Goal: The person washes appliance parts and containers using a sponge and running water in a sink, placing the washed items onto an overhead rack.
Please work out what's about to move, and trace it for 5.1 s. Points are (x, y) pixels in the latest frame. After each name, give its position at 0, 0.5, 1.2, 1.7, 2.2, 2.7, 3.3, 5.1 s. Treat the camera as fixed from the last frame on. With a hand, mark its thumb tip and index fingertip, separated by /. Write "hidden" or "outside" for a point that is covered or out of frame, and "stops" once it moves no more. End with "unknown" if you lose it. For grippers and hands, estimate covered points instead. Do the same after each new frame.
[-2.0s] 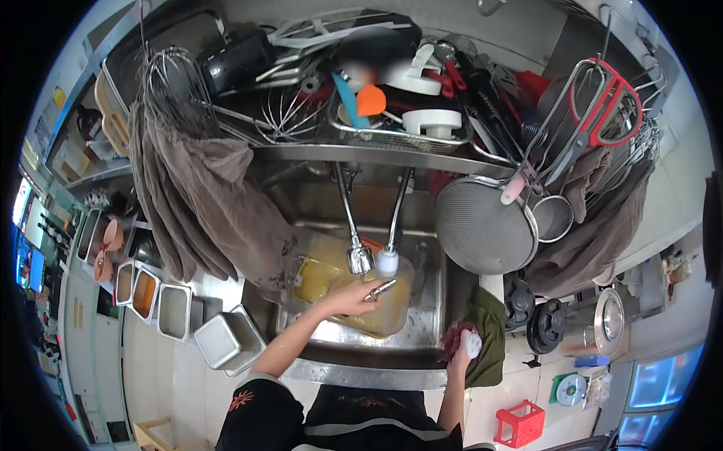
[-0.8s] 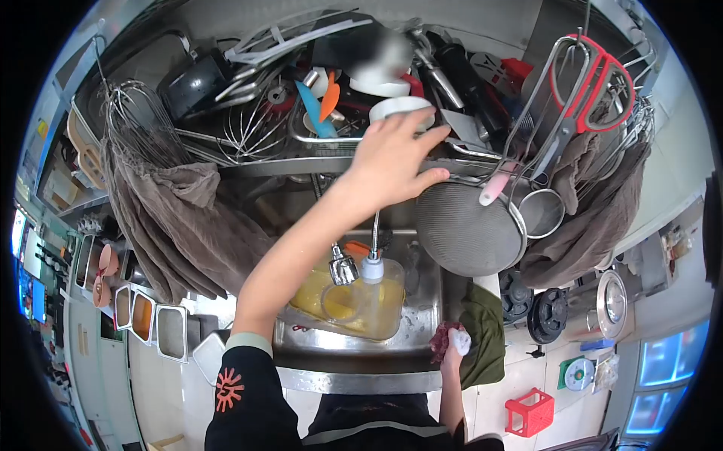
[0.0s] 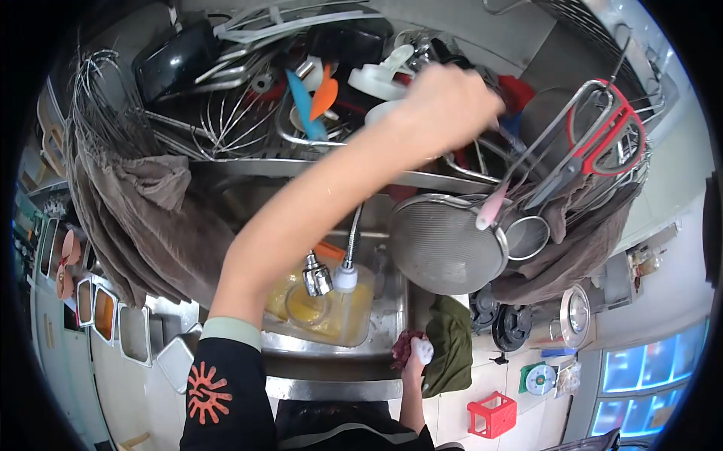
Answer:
maroon scouring sponge: (408, 348) (416, 358) (405, 342) (368, 339) (403, 322) (412, 314) (412, 321) (417, 325)
long metal handle part: (506, 135) (474, 20) hidden hidden hidden hidden hidden hidden
clear plastic container: (319, 302) (319, 302) (319, 302) (295, 302) (310, 303) (329, 327) (325, 329) (310, 290)
small metal blade part: hidden hidden hidden hidden (252, 281) (252, 281) (252, 281) (416, 330)
left hand: (472, 116)/(476, 108) outside (271, 308)/(271, 305) (247, 297)/(242, 295) (240, 308)/(235, 309) (261, 321)/(257, 329) (251, 313)/(261, 319) (391, 331)/(389, 324)
right hand: (414, 337)/(413, 335) (420, 350)/(419, 347) (411, 332)/(414, 326) (362, 337)/(365, 333) (399, 320)/(405, 317) (405, 314)/(416, 313) (404, 323)/(415, 322) (419, 317)/(416, 319)

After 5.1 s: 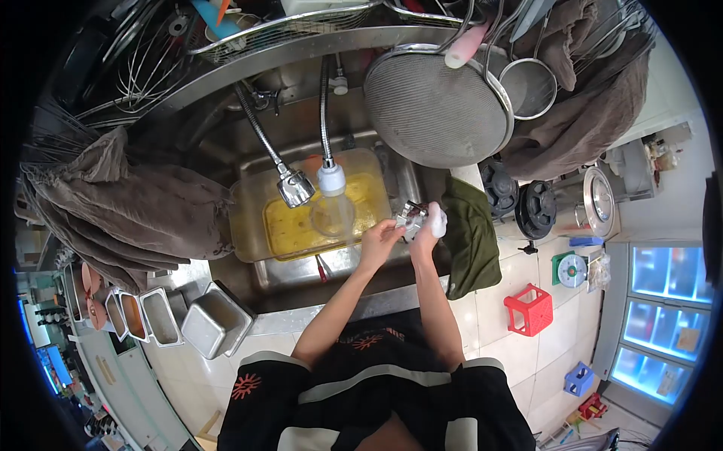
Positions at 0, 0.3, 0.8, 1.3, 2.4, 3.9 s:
maroon scouring sponge: (427, 218) (417, 214) (420, 216) (409, 214) (418, 243) (425, 247)
small metal blade part: (408, 219) (402, 218) (377, 224) (378, 220) (313, 228) (302, 237)
left hand: (399, 229)/(396, 221) (395, 220)/(390, 216) (366, 224)/(375, 225) (383, 218)/(380, 212) (327, 219)/(333, 212) (322, 221)/(345, 224)
right hand: (427, 208)/(425, 210) (414, 218)/(424, 197) (438, 201)/(419, 196) (412, 199)/(399, 200) (436, 229)/(421, 229) (442, 234)/(427, 234)

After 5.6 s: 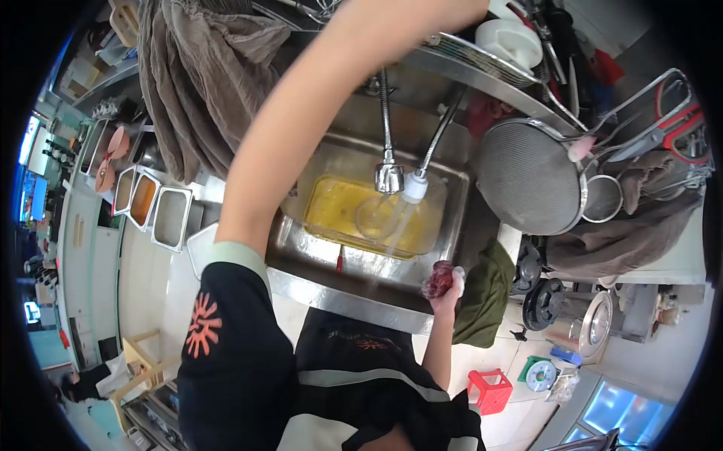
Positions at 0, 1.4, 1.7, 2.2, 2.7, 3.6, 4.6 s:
maroon scouring sponge: (441, 280) (421, 284) (422, 289) hidden hidden (461, 247) (470, 273)
clear plastic container: (364, 201) (360, 235) (358, 238) (370, 202) stops
translucent gasket ring: (377, 216) (377, 216) (374, 218) hidden hidden (427, 257) (393, 223)
left hand: outside (418, 250)/(412, 249) (422, 245)/(417, 246) (428, 227)/(423, 228) (432, 243)/(426, 245) (451, 282)/(442, 283) (387, 202)/(393, 202)
right hand: (456, 272)/(450, 271) (411, 281)/(419, 277) (411, 287)/(421, 279) (391, 245)/(400, 237) (366, 243)/(369, 238) (447, 243)/(450, 244) (472, 261)/(471, 263)

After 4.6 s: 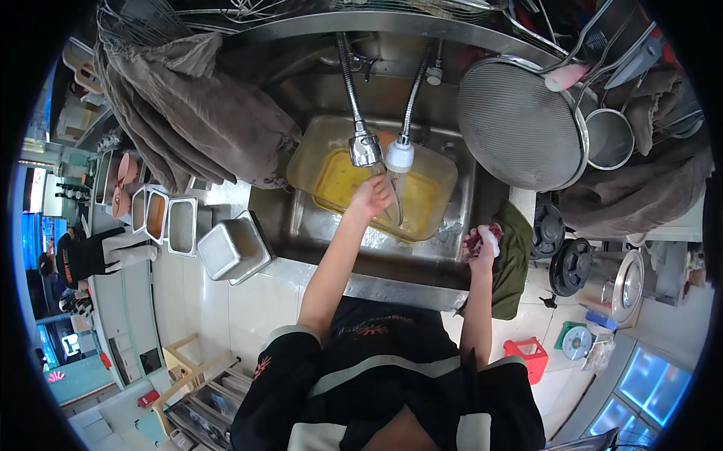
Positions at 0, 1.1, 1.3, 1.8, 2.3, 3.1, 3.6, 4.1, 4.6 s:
maroon scouring sponge: (481, 240) (484, 253) (484, 254) (488, 259) (469, 252) (459, 255) (457, 254) (460, 260) (460, 262)
translucent gasket ring: (390, 196) (357, 184) (364, 192) (399, 201) (416, 182) (385, 197) (353, 188) (408, 191) (468, 89)
left hand: (380, 175)/(387, 175) (323, 182)/(341, 172) (325, 186)/(345, 176) (367, 184)/(389, 179) (406, 165)/(416, 169) (361, 212)/(370, 202) (323, 209)/(323, 197) (397, 175)/(404, 174) (422, 9)/outside
right hand: (482, 227)/(481, 229) (483, 241)/(483, 243) (483, 241)/(483, 243) (490, 246)/(488, 248) (459, 245)/(461, 245) (450, 249)/(452, 249) (448, 248)/(450, 248) (452, 252)/(453, 252) (451, 255)/(452, 259)

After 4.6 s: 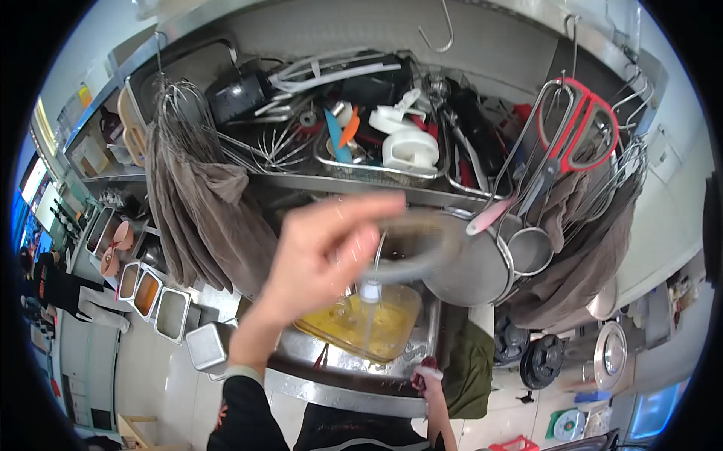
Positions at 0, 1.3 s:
maroon scouring sponge: (426, 374) (381, 354)
clear plastic container: (359, 318) (336, 319)
left hand: (371, 232)/(391, 204) (283, 310)/(278, 306)
right hand: (417, 369)/(418, 373) (378, 347)/(379, 344)

